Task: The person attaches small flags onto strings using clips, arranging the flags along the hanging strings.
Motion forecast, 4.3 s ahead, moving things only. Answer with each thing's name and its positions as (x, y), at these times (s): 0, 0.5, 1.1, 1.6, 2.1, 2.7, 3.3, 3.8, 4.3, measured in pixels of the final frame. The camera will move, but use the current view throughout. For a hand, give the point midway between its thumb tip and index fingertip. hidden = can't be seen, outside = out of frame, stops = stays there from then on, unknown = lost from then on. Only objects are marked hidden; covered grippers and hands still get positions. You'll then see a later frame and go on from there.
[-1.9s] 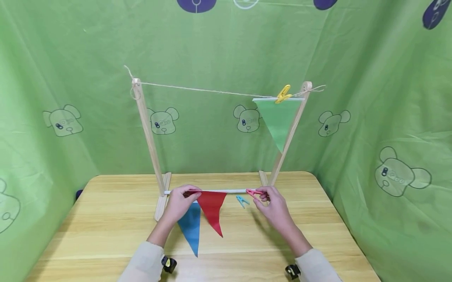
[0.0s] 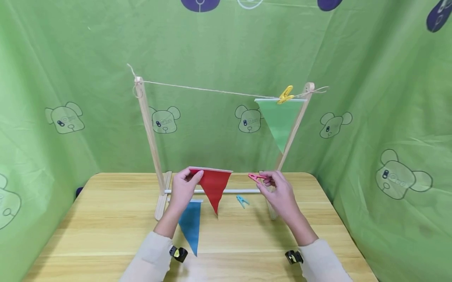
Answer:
red triangular flag: (213, 185) (213, 180) (216, 176) (218, 171) (220, 163) (223, 155) (226, 144) (228, 139) hidden
red clothespin: (257, 178) (258, 171) (259, 168) (260, 160) (260, 154) (261, 143) (264, 127) (265, 117) hidden
left hand: (214, 171) (215, 167) (217, 162) (217, 156) (220, 150) (221, 139) (224, 128) (227, 123) unknown
right hand: (269, 179) (271, 174) (273, 169) (274, 161) (276, 155) (277, 146) (281, 129) (282, 119) unknown

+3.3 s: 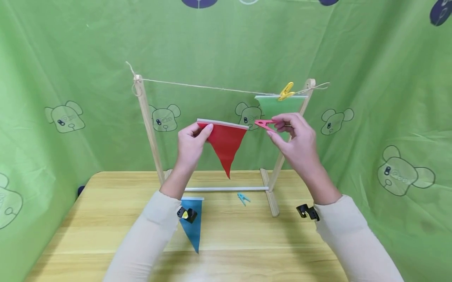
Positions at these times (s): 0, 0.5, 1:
red clothespin: (264, 124) (266, 114) hidden
right hand: (281, 126) (282, 116) unknown

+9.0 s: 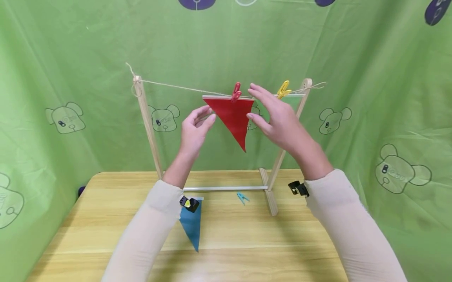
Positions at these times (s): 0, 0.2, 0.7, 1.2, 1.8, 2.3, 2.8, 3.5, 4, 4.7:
left hand: (224, 111) (222, 115) (217, 129) (216, 147) (219, 170) (216, 183) (204, 192) (198, 195) stops
right hand: (259, 103) (262, 109) (267, 129) (264, 149) (261, 169) (259, 183) (259, 191) (255, 197) stops

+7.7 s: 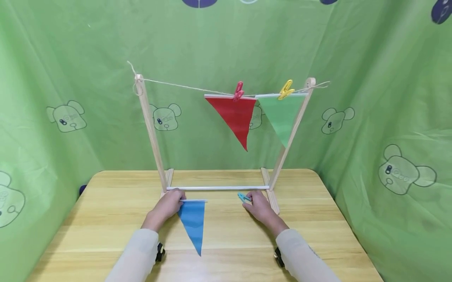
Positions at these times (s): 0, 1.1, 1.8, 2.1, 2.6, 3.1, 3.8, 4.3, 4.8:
blue triangular flag: (194, 220) (198, 217) (198, 216) (198, 215) (198, 213) (200, 207) (199, 193) (198, 185) (194, 178)
light blue clothespin: (244, 198) (246, 199) (245, 197) (245, 195) (246, 190) (245, 187) (244, 176) (244, 166) (243, 159)
left hand: (195, 201) (196, 200) (198, 198) (197, 197) (198, 195) (201, 190) (201, 179) (199, 171) (196, 163)
right hand: (256, 200) (258, 200) (258, 197) (257, 195) (258, 191) (257, 188) (256, 176) (257, 168) (257, 160)

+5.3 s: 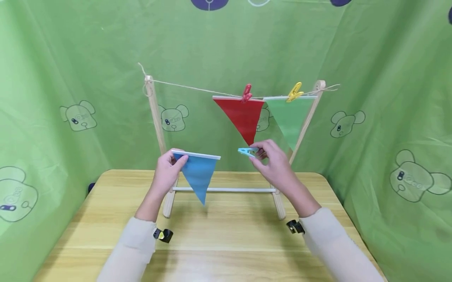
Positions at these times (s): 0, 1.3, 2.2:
blue triangular flag: (199, 172) (194, 153) (193, 141)
light blue clothespin: (247, 152) (236, 123) (227, 102)
left hand: (199, 156) (192, 136) (190, 122)
right hand: (261, 153) (252, 124) (245, 103)

